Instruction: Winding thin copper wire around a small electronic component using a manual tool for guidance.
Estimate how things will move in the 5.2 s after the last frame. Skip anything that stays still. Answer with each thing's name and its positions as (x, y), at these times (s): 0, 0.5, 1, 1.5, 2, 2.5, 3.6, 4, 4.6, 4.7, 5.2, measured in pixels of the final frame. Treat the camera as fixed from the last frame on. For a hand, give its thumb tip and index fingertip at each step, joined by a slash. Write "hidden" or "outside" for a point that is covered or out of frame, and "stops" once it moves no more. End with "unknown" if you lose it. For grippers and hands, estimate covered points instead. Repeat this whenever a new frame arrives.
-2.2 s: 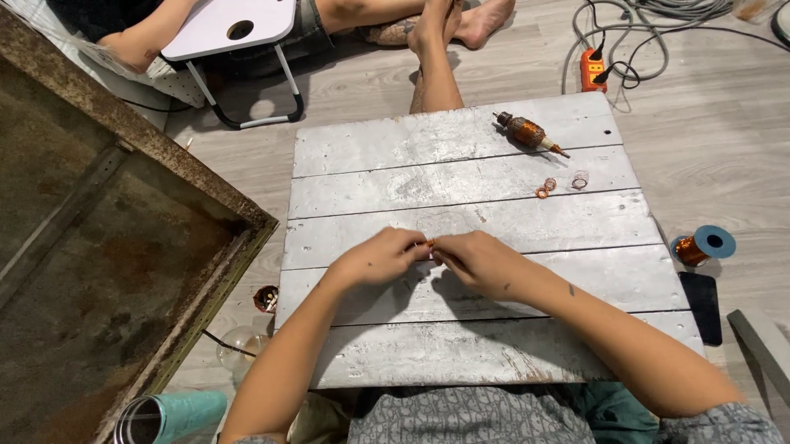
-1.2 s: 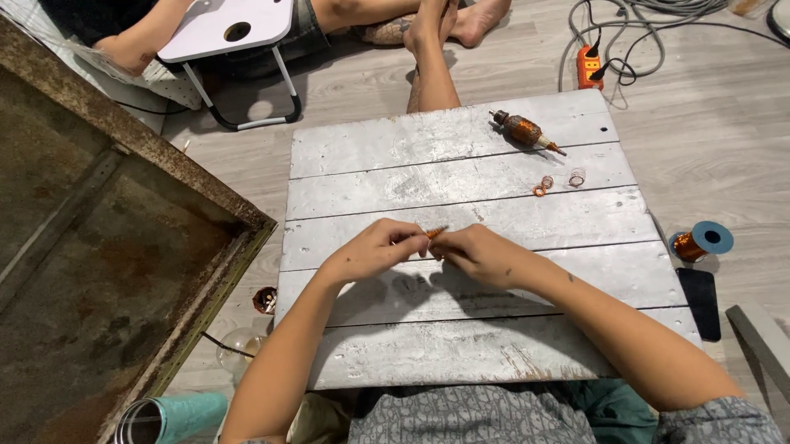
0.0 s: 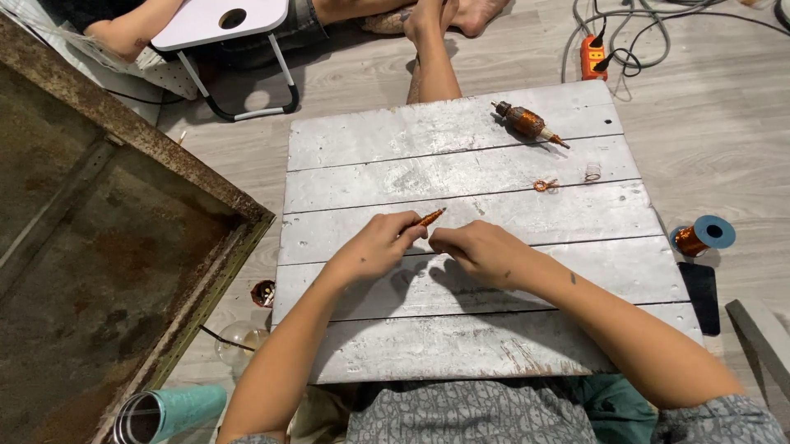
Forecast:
copper-wound pointed rod: (426, 221) (427, 246) (437, 264) (426, 272) (425, 236) (416, 224) (417, 219) stops
left hand: (421, 231)/(421, 243) (420, 255)/(421, 264) (426, 266)/(431, 274) (418, 269)/(420, 288) (416, 242)/(423, 255) (422, 237)/(429, 224) (431, 226)/(433, 226) stops
right hand: (449, 242)/(430, 245) (451, 243)/(438, 249) (448, 242)/(437, 244) (445, 243)/(434, 247) (437, 244)/(440, 256) (451, 233)/(440, 234) (458, 225)/(445, 220) (449, 229)/(446, 228) (449, 227)/(446, 230) (450, 225)/(446, 228) (452, 221)/(447, 220)

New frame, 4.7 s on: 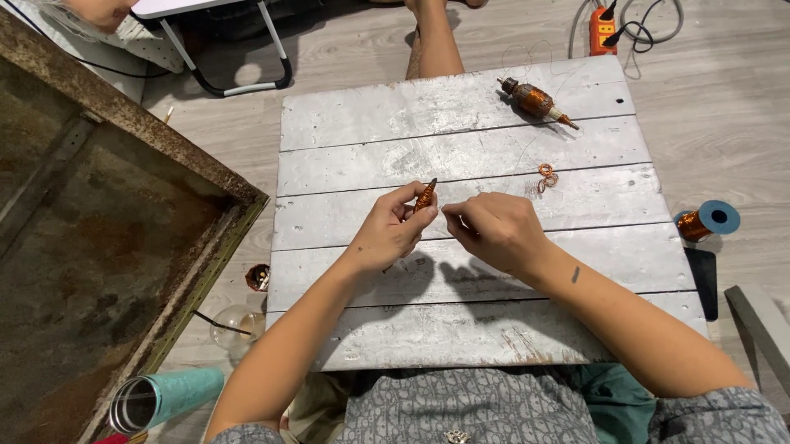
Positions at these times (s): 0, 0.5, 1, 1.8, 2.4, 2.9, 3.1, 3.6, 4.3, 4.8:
copper-wound pointed rod: (423, 199) (420, 198) (422, 201) (429, 209) (422, 201) (427, 209) (429, 210) (435, 217) (428, 211) (425, 206)
left hand: (436, 207)/(438, 207) (433, 205)/(436, 208) (435, 210)/(437, 210) (441, 218)/(445, 218) (435, 208)/(439, 208) (438, 214)/(443, 213) (440, 216)/(444, 214) (442, 224)/(448, 225) (436, 221)/(444, 222) (434, 217)/(441, 218)
right hand: (453, 208)/(449, 211) (455, 204)/(450, 203) (450, 214)/(442, 216) (452, 206)/(445, 215) (452, 210)/(451, 209) (458, 208)/(459, 207) (460, 209)/(460, 209) (457, 214)/(456, 218) (446, 223)/(462, 233) (452, 212)/(451, 219)

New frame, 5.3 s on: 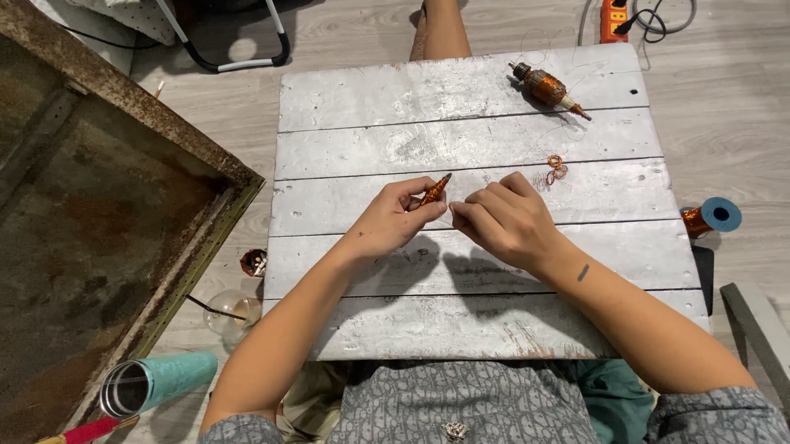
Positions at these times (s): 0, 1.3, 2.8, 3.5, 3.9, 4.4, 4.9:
left hand: (441, 206)/(447, 208) (445, 205)/(445, 198) (445, 206)/(442, 211) (445, 211)/(445, 208) (446, 216)/(443, 216) (451, 222)/(441, 223) (439, 206)/(438, 206)
right hand: (459, 199)/(458, 208) (454, 197)/(450, 194) (451, 200)/(451, 196) (459, 201)/(457, 199) (456, 207)/(455, 207) (455, 219)/(455, 218) (456, 203)/(460, 202)

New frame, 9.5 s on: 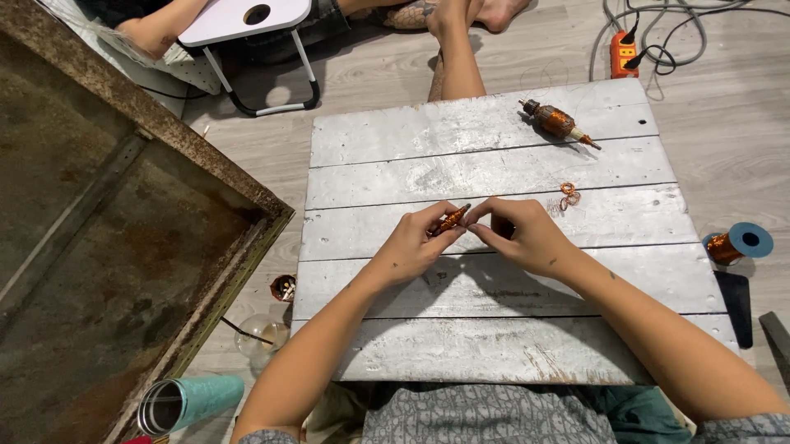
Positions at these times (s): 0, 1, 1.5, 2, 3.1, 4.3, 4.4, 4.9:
copper-wound pointed rod: (449, 221) (461, 229) (463, 225) (465, 226) (481, 246) (426, 207) (427, 206) (453, 217)
left hand: (459, 229)/(463, 224) (467, 240)/(474, 230) (470, 229)/(469, 230) (467, 237)/(466, 236) (475, 255)/(480, 242) (431, 201)/(438, 207) (433, 201)/(440, 210) (452, 223)/(452, 232)
right hand: (477, 226)/(470, 224) (481, 240)/(483, 235) (480, 239)/(484, 233) (484, 240)/(485, 239) (489, 244)/(479, 244) (488, 223)/(483, 228) (490, 223)/(486, 229) (471, 247)/(467, 215)

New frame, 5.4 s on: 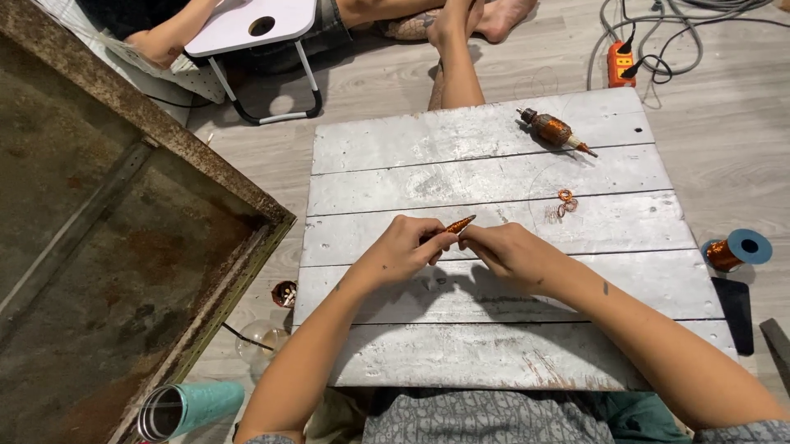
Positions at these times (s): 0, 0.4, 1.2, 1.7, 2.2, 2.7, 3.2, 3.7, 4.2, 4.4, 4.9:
copper-wound pointed rod: (453, 229) (461, 265) (462, 271) (446, 233) (427, 219) (405, 202) (425, 218) (455, 276) (438, 209) (449, 241) (460, 226)
thin coiled copper wire tangle: (565, 202) (565, 202) (565, 202) (565, 202) (513, 209) (509, 211) (510, 214) (505, 211) (517, 207) stops
left hand: (453, 235)/(446, 253) (456, 270)/(451, 284) (458, 270)/(460, 282) (442, 244)/(440, 262) (426, 231)/(423, 249) (403, 218)/(406, 235) (426, 225)/(423, 241) (450, 278)/(442, 288) (437, 214)/(432, 241) (447, 242)/(445, 264) (459, 229)/(450, 250)
right hand: (468, 238)/(459, 244) (480, 245)/(462, 246) (484, 241)/(464, 240) (476, 251)/(448, 240) (469, 254)/(448, 254) (463, 250)/(462, 262) (474, 240)/(470, 245) (471, 243)/(464, 242) (474, 240)/(470, 238) (474, 240)/(472, 244) (482, 243)/(482, 241)

